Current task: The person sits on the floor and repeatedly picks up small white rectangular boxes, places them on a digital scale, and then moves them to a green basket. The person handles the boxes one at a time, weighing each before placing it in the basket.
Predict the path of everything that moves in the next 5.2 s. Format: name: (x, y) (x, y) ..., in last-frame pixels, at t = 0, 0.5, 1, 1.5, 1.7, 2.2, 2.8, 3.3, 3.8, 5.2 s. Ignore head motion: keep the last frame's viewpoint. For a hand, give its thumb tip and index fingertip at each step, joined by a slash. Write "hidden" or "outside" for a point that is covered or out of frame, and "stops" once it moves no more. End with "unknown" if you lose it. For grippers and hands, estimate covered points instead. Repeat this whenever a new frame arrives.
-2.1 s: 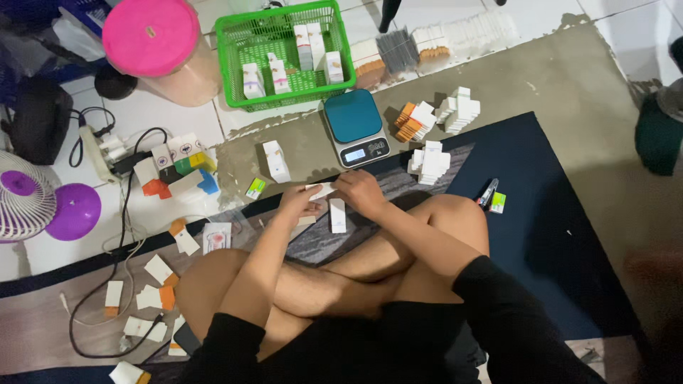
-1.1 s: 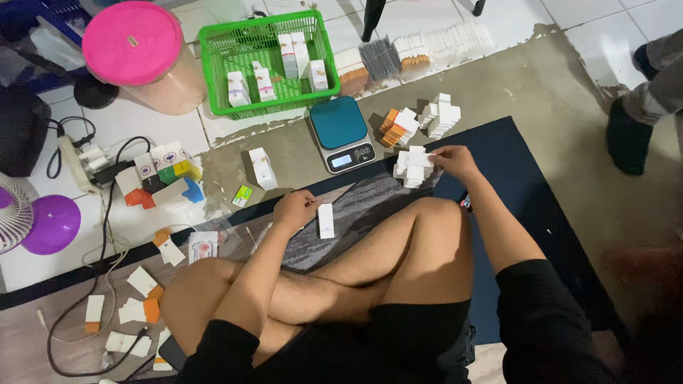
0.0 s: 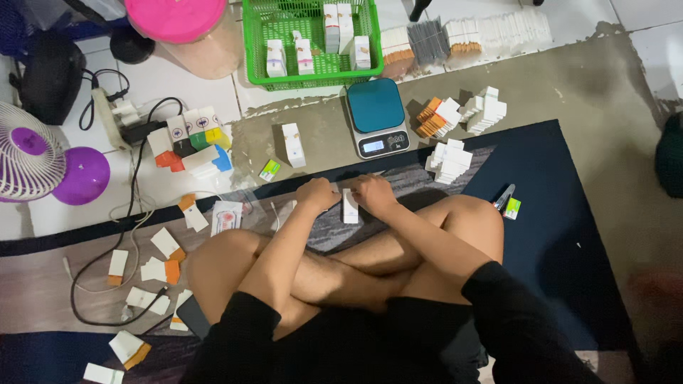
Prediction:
flat white box: (350, 206) (379, 107) (376, 110) (376, 110) (376, 110) (376, 110) hidden hidden hidden hidden
flat white box: hidden (349, 203) (349, 203) (349, 204) (349, 203) (378, 115) stops
right hand: (356, 194)/(356, 190) (392, 108)/(397, 107) (351, 196)/(349, 186) (349, 197)/(349, 186) (350, 194)/(349, 187) (390, 111)/(395, 110) (394, 107)/(401, 98) (396, 115)/(390, 102) (357, 160)/(355, 157) (350, 183)/(349, 183)

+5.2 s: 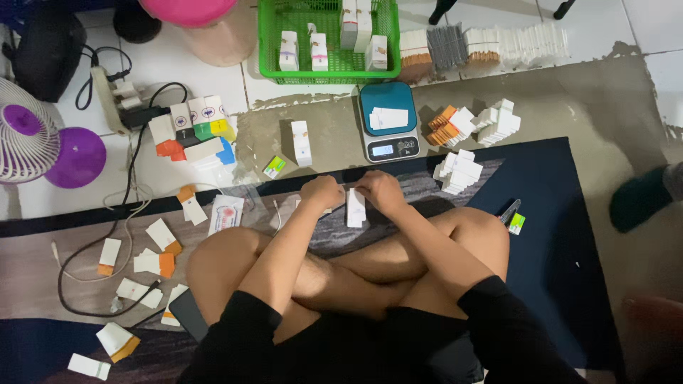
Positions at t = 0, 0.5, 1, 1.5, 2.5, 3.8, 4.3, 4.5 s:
flat white box: (356, 206) (357, 204) (356, 204) (354, 201) (355, 206) (357, 182) (363, 191) (368, 178)
left hand: (339, 185)/(332, 200) (338, 189)/(331, 199) (337, 188)/(329, 200) (338, 190)/(330, 202) (339, 190)/(331, 201) (338, 191)/(331, 202) (348, 198)/(337, 212) (354, 204)/(340, 215)
right hand: (357, 188)/(356, 188) (358, 187)/(357, 187) (357, 188)/(357, 187) (359, 185)/(358, 183) (358, 194)/(357, 186) (365, 179)/(366, 177) (369, 185)/(372, 180) (377, 174)/(379, 169)

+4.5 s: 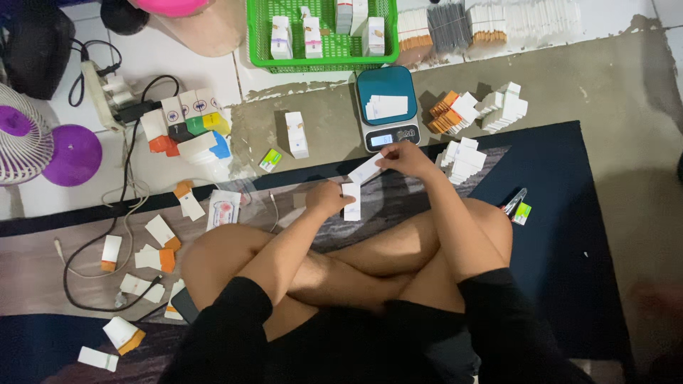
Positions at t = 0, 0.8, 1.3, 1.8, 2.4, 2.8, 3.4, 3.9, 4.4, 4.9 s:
flat white box: (366, 170) (351, 194) (373, 132) (389, 106) (389, 106) (389, 106) hidden hidden hidden hidden
flat white box: hidden hidden (352, 200) (352, 197) (350, 192) (355, 181) (387, 108) (388, 107) (381, 107) (356, 148)
left hand: (352, 196)/(338, 208) (346, 191)/(335, 200) (346, 173)/(338, 164) (349, 188)/(332, 199) (347, 189)/(340, 192) (353, 175)/(350, 177) (353, 170)/(347, 166) (353, 171)/(345, 167) (354, 172)/(345, 166) (346, 166)/(337, 137)
right hand: (375, 165)/(378, 160) (354, 185)/(349, 167) (386, 128)/(388, 128) (408, 100)/(419, 88) (377, 161)/(373, 155) (361, 170)/(363, 167) (403, 110)/(409, 99) (402, 106)/(401, 87) (383, 131)/(380, 84) (363, 154)/(362, 151)

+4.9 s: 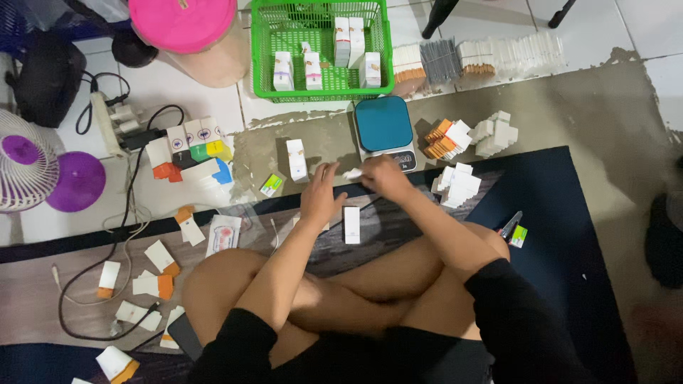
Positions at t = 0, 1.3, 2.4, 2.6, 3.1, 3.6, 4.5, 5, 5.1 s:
flat white box: (354, 173) (347, 198) (341, 200) (341, 200) (345, 190) (370, 205) (383, 229) (466, 182) (466, 180)
left hand: (345, 191)/(337, 163) (342, 197)/(334, 198) (331, 200)/(331, 202) (334, 200)/(334, 202) (355, 196)/(330, 185) (362, 202)/(363, 199) (378, 223)/(375, 222) (363, 204)/(366, 193) (363, 206)/(365, 193)
right hand: (361, 178)/(360, 176) (355, 200)/(353, 193) (355, 202)/(352, 197) (355, 201)/(353, 196) (365, 192)/(365, 190) (383, 205)/(383, 200) (389, 215)/(389, 210) (477, 167)/(478, 160) (475, 165)/(477, 159)

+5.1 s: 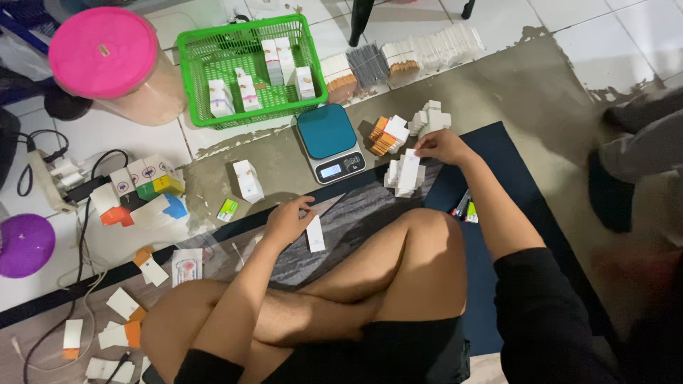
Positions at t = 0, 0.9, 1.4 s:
left hand: (312, 212)/(313, 200) (296, 219)/(290, 233) (295, 221)/(285, 237)
right hand: (413, 155)/(415, 149) (317, 222)/(316, 216) (315, 224)/(313, 218)

